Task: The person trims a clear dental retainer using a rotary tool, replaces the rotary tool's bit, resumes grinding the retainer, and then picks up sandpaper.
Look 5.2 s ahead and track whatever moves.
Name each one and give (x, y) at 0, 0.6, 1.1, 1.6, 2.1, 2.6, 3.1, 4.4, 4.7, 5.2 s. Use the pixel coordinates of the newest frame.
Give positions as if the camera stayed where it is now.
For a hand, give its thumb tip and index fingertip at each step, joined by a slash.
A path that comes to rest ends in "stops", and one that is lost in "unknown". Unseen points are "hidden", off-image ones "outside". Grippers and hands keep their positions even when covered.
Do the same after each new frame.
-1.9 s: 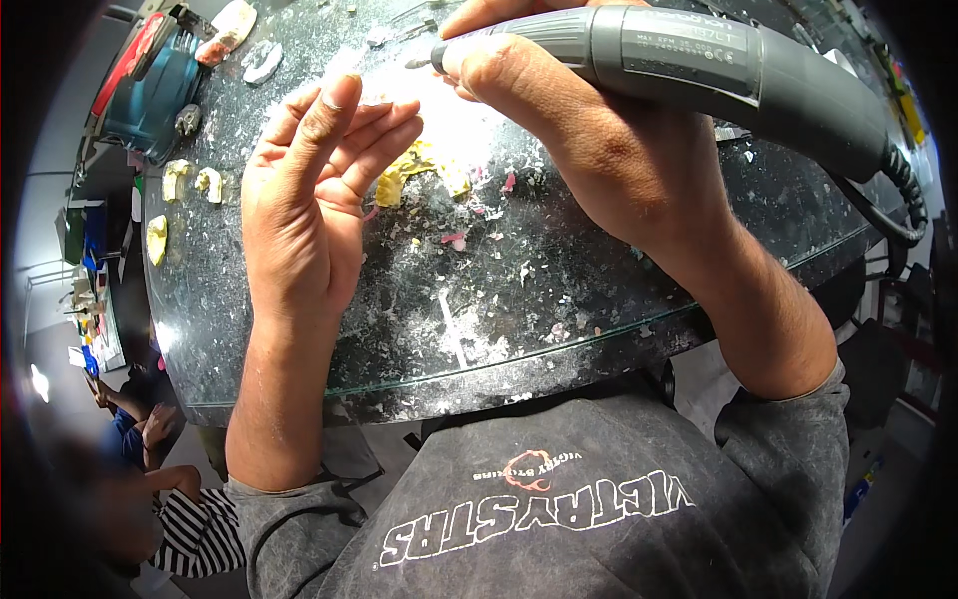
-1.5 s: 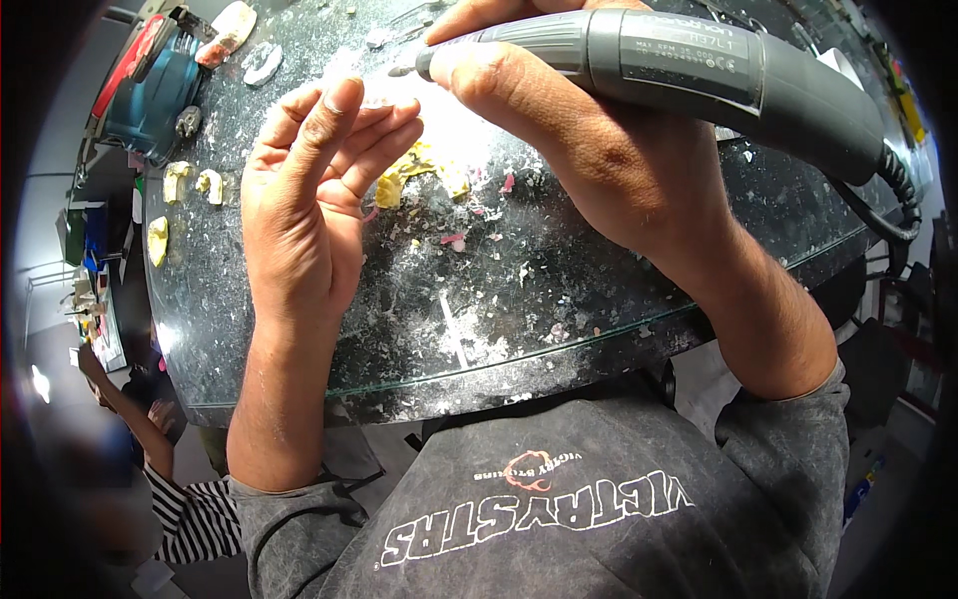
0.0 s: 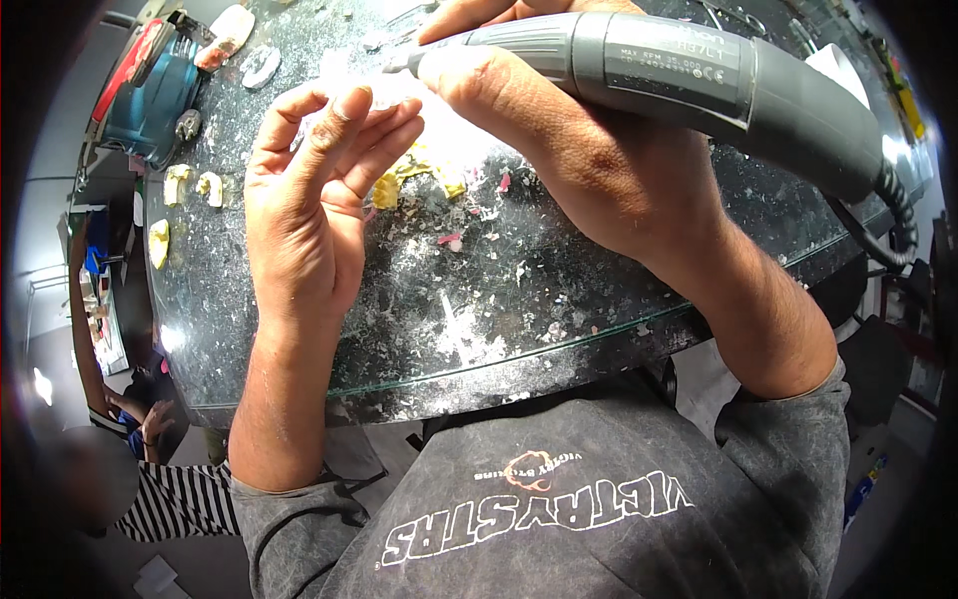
gray rotary tool handpiece: (662, 66) (650, 96) (662, 91) (625, 58) (631, 70) (645, 23) (649, 40) (670, 14) (669, 19) (665, 26)
clear dental retainer: (356, 81) (349, 79) (350, 77) (368, 55) (381, 67) (405, 73) (445, 116) (342, 104) (352, 110) (354, 112)
left hand: (331, 118)/(330, 95) (349, 132)/(332, 96) (347, 126)/(337, 100) (355, 113)/(366, 75) (389, 132)/(378, 96) (388, 128)/(381, 96) (439, 166)/(415, 69) (298, 147)/(349, 41) (312, 162)/(348, 44) (317, 161)/(353, 37)
right hand: (418, 82)/(420, 46) (417, 83)/(448, 70) (402, 47)/(431, 6) (442, 96)/(420, 25) (437, 88)/(424, 13) (472, 23)/outside (467, 43)/(462, 1) (484, 22)/(466, 11) (469, 35)/(437, 19) (443, 42)/(422, 33)

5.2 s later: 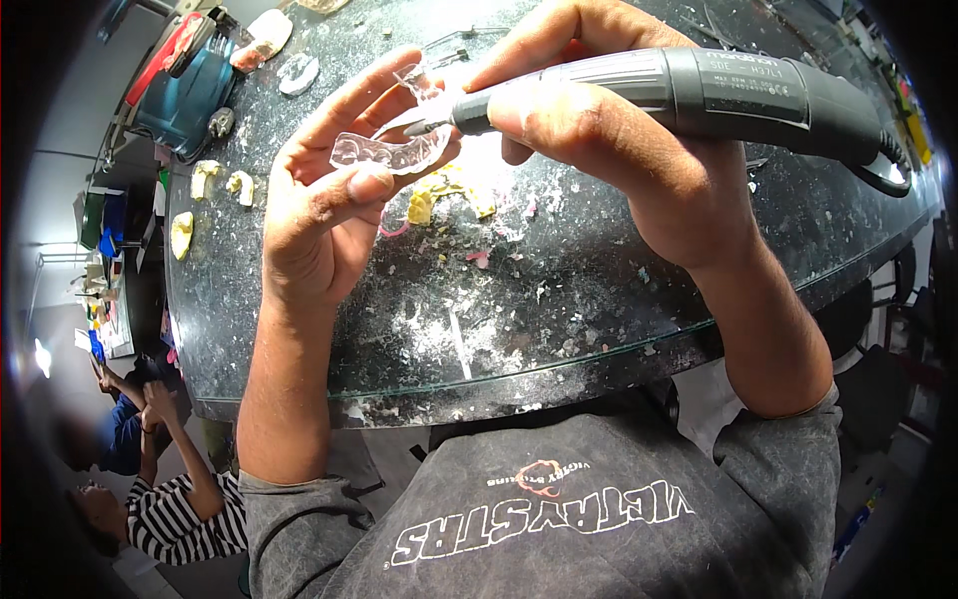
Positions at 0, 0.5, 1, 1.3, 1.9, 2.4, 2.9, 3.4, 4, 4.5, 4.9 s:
gray rotary tool handpiece: (686, 90) (693, 107) (679, 113) (668, 116) (659, 122) (653, 127) (650, 131) (647, 136) (640, 141) stops
left hand: (375, 174)/(403, 60) (385, 171)/(387, 52) (424, 170)/(372, 60) (436, 157)/(372, 75) (445, 154)/(369, 83) (438, 151)/(367, 75) (446, 155)/(369, 86) (436, 150)/(364, 77) stops
right hand: (515, 93)/(484, 73) (512, 86)/(493, 81) (482, 150)/(487, 95) (475, 125)/(487, 79) (496, 127)/(491, 99) (455, 150)/(472, 97) (442, 175)/(473, 119) (436, 134)/(468, 93) (427, 162)/(455, 103) (439, 157)/(460, 101) unknown

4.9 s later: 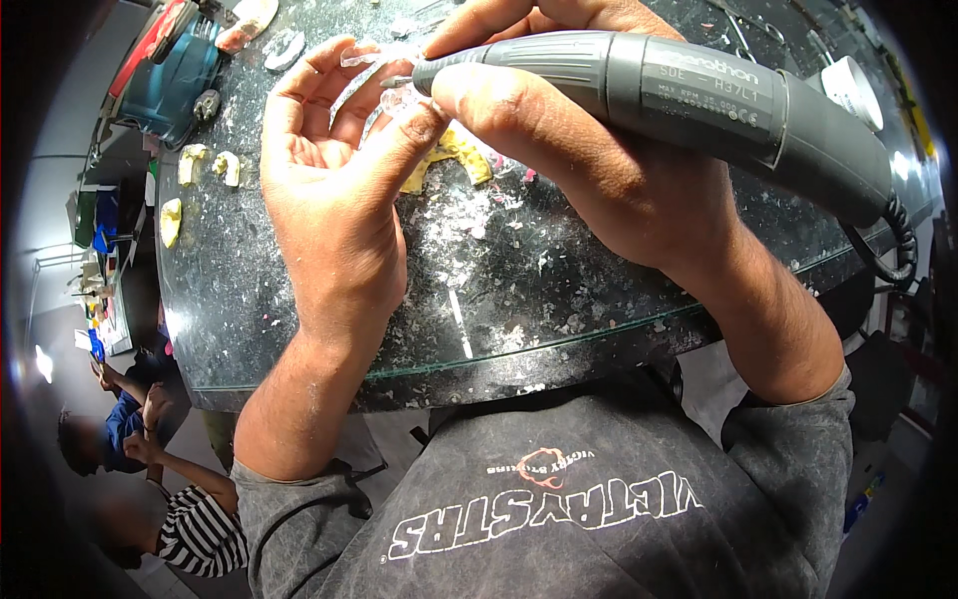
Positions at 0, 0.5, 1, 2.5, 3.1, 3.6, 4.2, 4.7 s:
gray rotary tool handpiece: (659, 90) (655, 94) (651, 98) (669, 50) (678, 58) (668, 78) (665, 85) (654, 105)
clear dental retainer: (391, 90) (391, 89) (386, 88) (390, 68) (395, 69) (393, 76) (390, 81) (386, 84)
left hand: (428, 111)/(345, 41) (427, 107)/(351, 38) (432, 113)/(344, 39) (404, 104)/(355, 19) (420, 112)/(356, 22) (419, 109)/(352, 30) stops

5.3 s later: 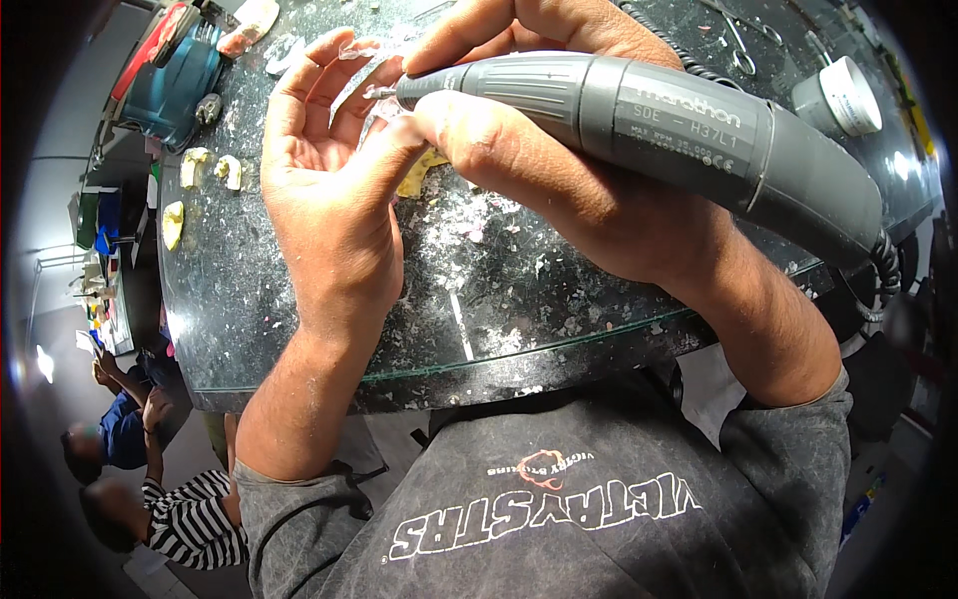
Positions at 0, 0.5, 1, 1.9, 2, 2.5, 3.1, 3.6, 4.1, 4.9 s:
gray rotary tool handpiece: (644, 114) (636, 128) (649, 105) (675, 50) (672, 51) (670, 50) (654, 95) (647, 97) (650, 86) (643, 109)
clear dental retainer: (383, 90) (380, 90) (390, 87) (391, 73) (393, 73) (393, 73) (390, 84) stops
left hand: (421, 116)/(340, 38) (410, 118)/(337, 42) (423, 110)/(348, 39) (409, 113)/(351, 27) (401, 120)/(354, 17) (430, 108)/outside (416, 114)/(349, 41) (413, 105)/(345, 41) (421, 107)/(347, 38) (410, 107)/(337, 48)
right hand: (412, 87)/(434, 69) (404, 95)/(431, 71) (429, 75)/(451, 57) (453, 55)/(476, 28) (463, 69)/(474, 36) (477, 73)/(484, 49) (432, 107)/(445, 59) (439, 84)/(441, 64) (436, 111)/(448, 55) (416, 103)/(444, 56)

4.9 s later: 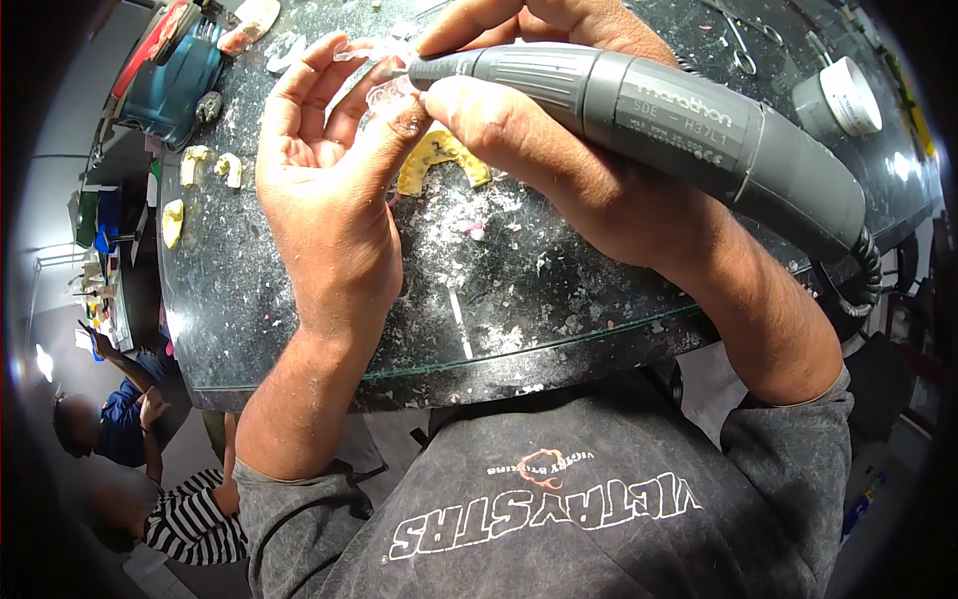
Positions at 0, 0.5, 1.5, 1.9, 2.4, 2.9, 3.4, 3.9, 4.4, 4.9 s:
gray rotary tool handpiece: (644, 106) (638, 114) (668, 85) (681, 57) (676, 53) (688, 56) (704, 44) stops
clear dental retainer: (388, 81) (389, 84) (400, 73) (416, 66) (393, 69) (374, 71) stops
left hand: (412, 104)/(339, 45) (414, 106)/(343, 41) (414, 101)/(356, 35) (362, 103)/(411, 32) (319, 90)/(408, 71) (306, 81)/(383, 85) (311, 86)/(381, 85) (311, 99)/(365, 63) (310, 102)/(367, 47) (312, 85)/(378, 88)
right hand: (418, 100)/(446, 53) (399, 96)/(435, 45) (439, 53)/(488, 2) outside (453, 23)/outside (525, 13)/outside (521, 27)/outside (529, 40)/outside (525, 42)/outside (521, 51)/(523, 7)

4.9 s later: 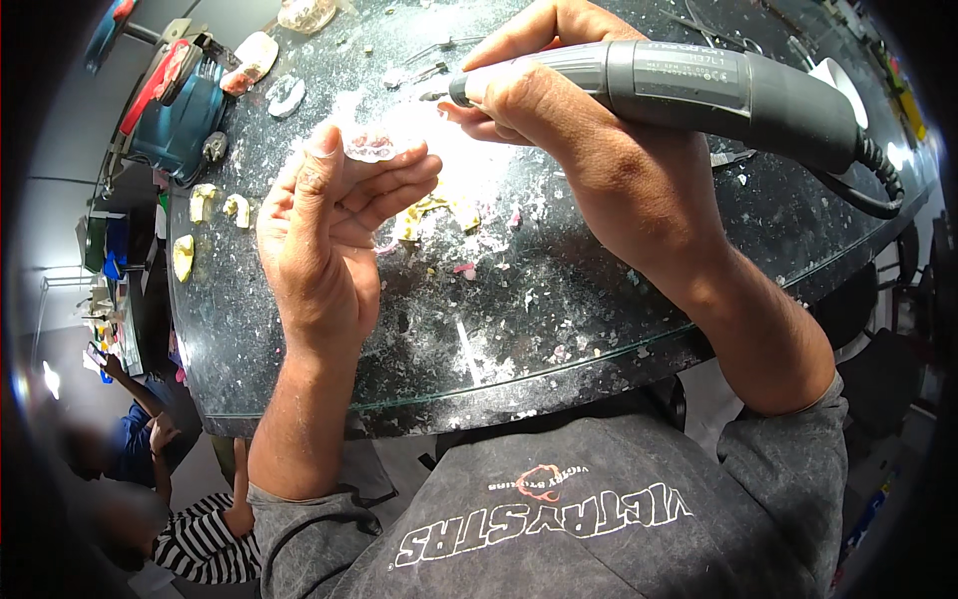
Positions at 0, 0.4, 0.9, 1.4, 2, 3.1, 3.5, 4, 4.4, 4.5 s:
gray rotary tool handpiece: (665, 84) (661, 86) (662, 82) (661, 82) (647, 106) (630, 138) (631, 145) (633, 86) (681, 70) (685, 70)
clear dental retainer: (367, 132) (367, 133) (368, 133) (370, 133) (368, 125) (357, 121) (358, 121) (365, 150) (390, 97) (391, 89)
left hand: (311, 147)/(371, 144) (315, 144)/(376, 145) (312, 151)/(357, 130) (315, 149)/(363, 140) (334, 141)/(363, 138) (346, 160)/(342, 131) (357, 159)/(352, 134) (349, 163)/(312, 130) (252, 179)/(327, 127) (260, 191)/(348, 162)
right hand: (487, 120)/(491, 71) (484, 121)/(490, 77) (479, 125)/(493, 86) (480, 129)/(496, 93) (471, 131)/(485, 119) (423, 120)/(453, 68) (419, 124)/(443, 55) (465, 108)/(447, 74) (457, 72)/(469, 14) (451, 68)/(476, 6)

